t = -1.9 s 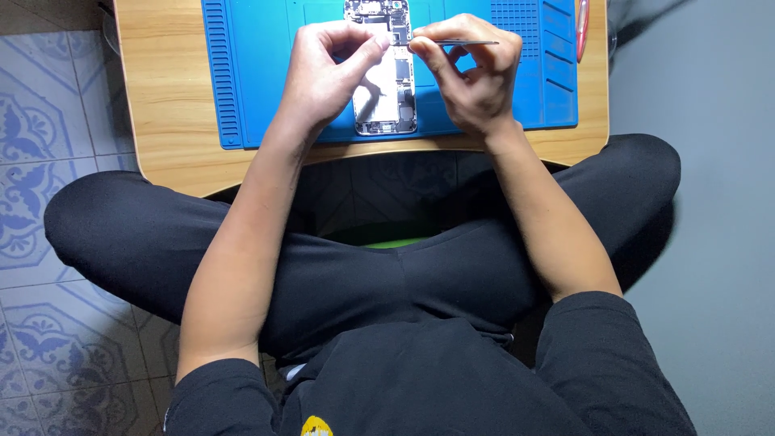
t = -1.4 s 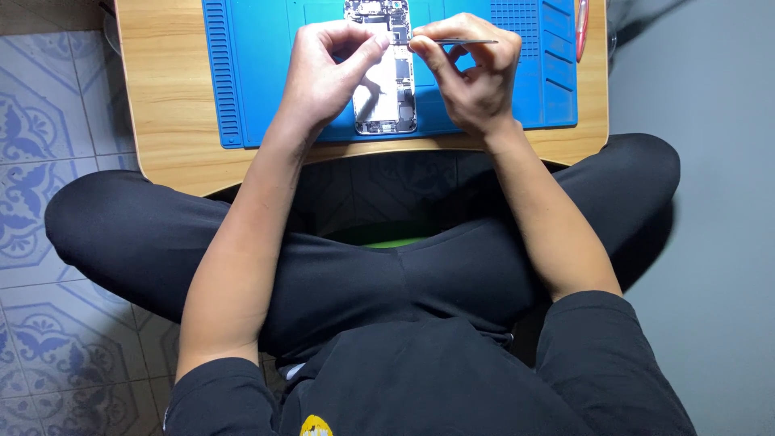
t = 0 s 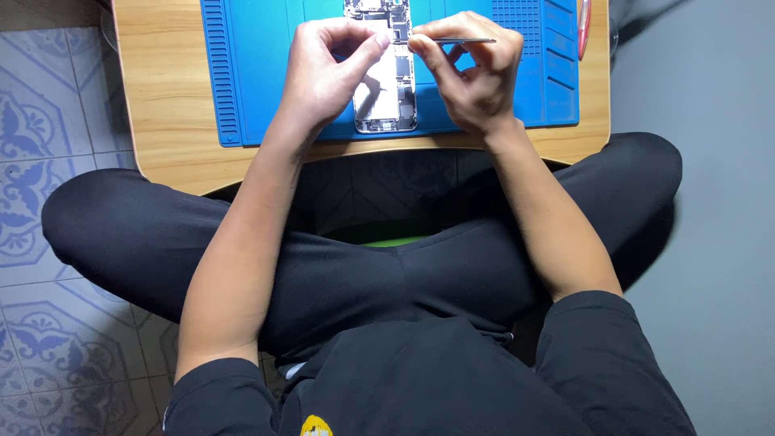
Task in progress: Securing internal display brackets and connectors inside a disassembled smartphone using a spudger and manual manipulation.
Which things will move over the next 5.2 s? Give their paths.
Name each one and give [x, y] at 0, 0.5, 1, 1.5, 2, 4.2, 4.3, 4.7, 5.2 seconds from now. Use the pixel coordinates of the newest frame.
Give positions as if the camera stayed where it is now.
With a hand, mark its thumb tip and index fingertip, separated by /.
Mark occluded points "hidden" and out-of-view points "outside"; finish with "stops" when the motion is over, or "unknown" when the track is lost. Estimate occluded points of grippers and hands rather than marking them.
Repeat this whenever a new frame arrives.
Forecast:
metal tweezers: [449, 41] [448, 42] [450, 42] [456, 36] hidden outside stops
left hand: [389, 37]/[387, 44] [390, 37]/[388, 42] [390, 37]/[388, 41] [386, 35]/[385, 41] [384, 36]/[381, 40] [352, 8]/[354, 23] [350, 7]/[351, 18] [348, 7]/[346, 12] [369, 21]/[363, 27]
right hand: [410, 41]/[417, 38] [409, 43]/[417, 39] [410, 41]/[417, 39] [425, 27]/[427, 26] unknown

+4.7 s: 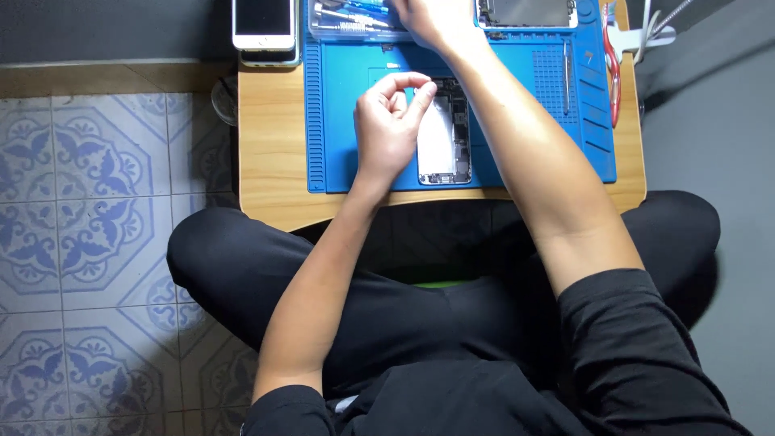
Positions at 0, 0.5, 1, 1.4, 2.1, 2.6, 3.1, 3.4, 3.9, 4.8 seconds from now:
slim silver precision screwdriver: hidden [496, 34] [509, 77] [516, 80] [504, 87] stops
left hand: [432, 86]/[428, 89] [447, 95]/[440, 100] [455, 104]/[449, 112] [459, 113]/[457, 112] [471, 117]/[463, 119] stops

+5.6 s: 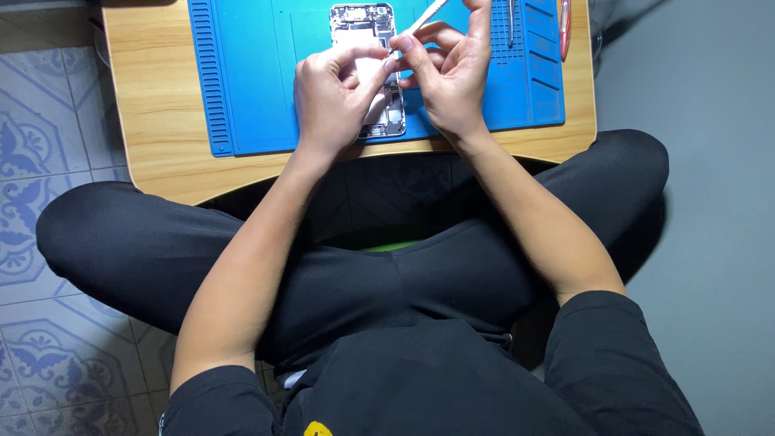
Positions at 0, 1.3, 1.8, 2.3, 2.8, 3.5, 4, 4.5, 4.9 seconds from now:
slim silver precision screwdriver: [419, 23] [423, 16] [424, 19] [429, 16] [426, 20] [426, 22] [423, 24] [423, 27] [439, 5]
left hand: [400, 60]/[388, 57] [397, 61]/[391, 58] [395, 60]/[391, 59] [396, 60]/[388, 57] [403, 64]/[390, 62] [400, 64]/[390, 62] [399, 64]/[390, 60] [399, 63]/[392, 63] [384, 64]/[362, 43]
right hand: [402, 40]/outside [404, 34]/outside [402, 37]/outside [407, 33]/outside [402, 39]/outside [402, 40]/outside [399, 42]/outside [395, 46]/outside [420, 19]/outside

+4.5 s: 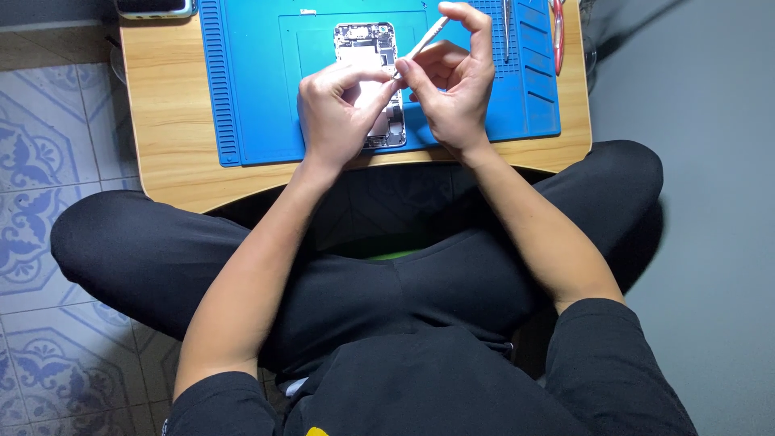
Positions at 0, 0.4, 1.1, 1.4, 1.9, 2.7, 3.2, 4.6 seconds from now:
slim silver precision screwdriver: [423, 44] [438, 24] outside outside [350, 3] [343, 8] [349, 8] hidden
left hand: [400, 78]/[393, 77] [386, 78]/[365, 59] [352, 78]/[344, 45] [351, 82]/[343, 43] [350, 83]/[343, 46] [357, 75]/[341, 54] stops
right hand: [396, 61]/[438, 12] [420, 37]/outside [342, 15]/outside [342, 16]/outside [342, 18]/outside outside outside [344, 2]/outside

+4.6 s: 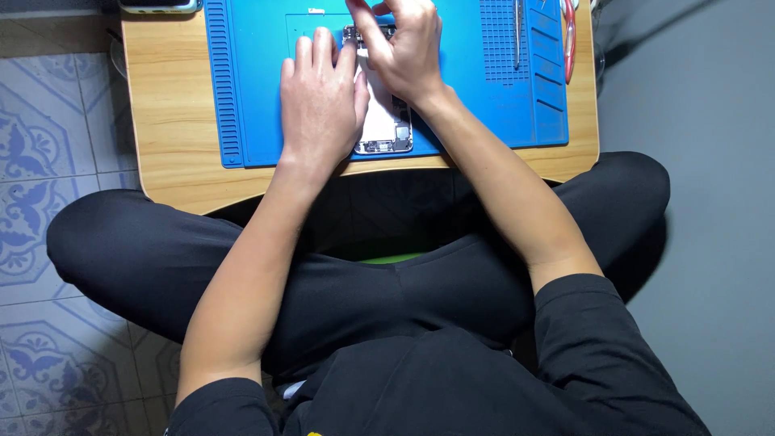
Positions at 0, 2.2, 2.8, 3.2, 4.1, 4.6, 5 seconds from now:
left hand: [362, 74]/[346, 54] [356, 31]/[350, 47] [354, 36]/[344, 44] [357, 57]/[353, 38] [373, 64]/[360, 33] [372, 74]/[356, 43] [375, 70]/[355, 31]
right hand: [352, 2]/outside [351, 10]/[374, 24] [349, 11]/[362, 10] [351, 4]/[356, 7] outside outside outside

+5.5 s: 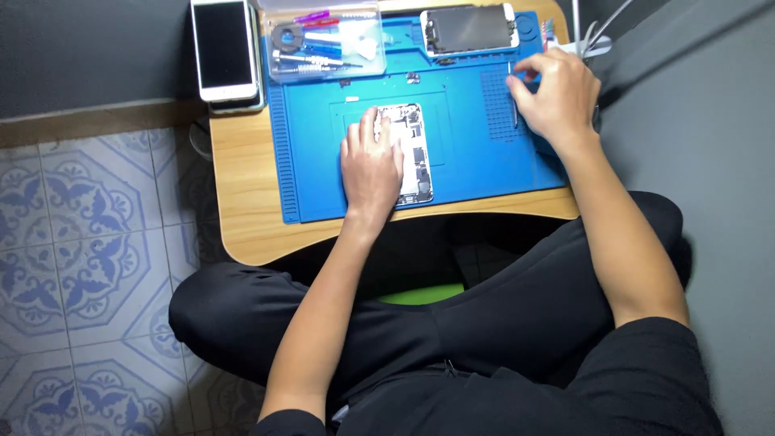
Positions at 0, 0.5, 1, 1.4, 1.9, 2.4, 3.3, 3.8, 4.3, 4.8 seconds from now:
metal tweezers: [512, 97] [509, 92] [506, 96] [504, 87] [509, 96] [507, 100] [372, 82] [369, 78] [415, 109] [413, 115]
small dark metal bracket: [345, 82] [345, 82] [345, 82] [345, 82] [345, 82] [345, 82] [345, 82] [341, 80] [385, 104] [380, 111]
left hand: [394, 142]/[383, 117] [393, 142]/[382, 115] [394, 142]/[387, 123] [396, 142]/[387, 118] [392, 142]/[384, 119] [398, 147]/[384, 119] [360, 105]/[332, 84] [361, 105]/[330, 83] [388, 143]/[362, 112] [386, 138]/[367, 115]
right hand: [509, 81]/[518, 75] [497, 91]/[516, 95] [505, 93]/[516, 105] [505, 95]/[516, 104] [505, 92]/[519, 103] [505, 78]/[513, 97] [368, 75]/[368, 87] [366, 74]/[367, 87] [417, 104]/[411, 110] [409, 108]/[408, 112]

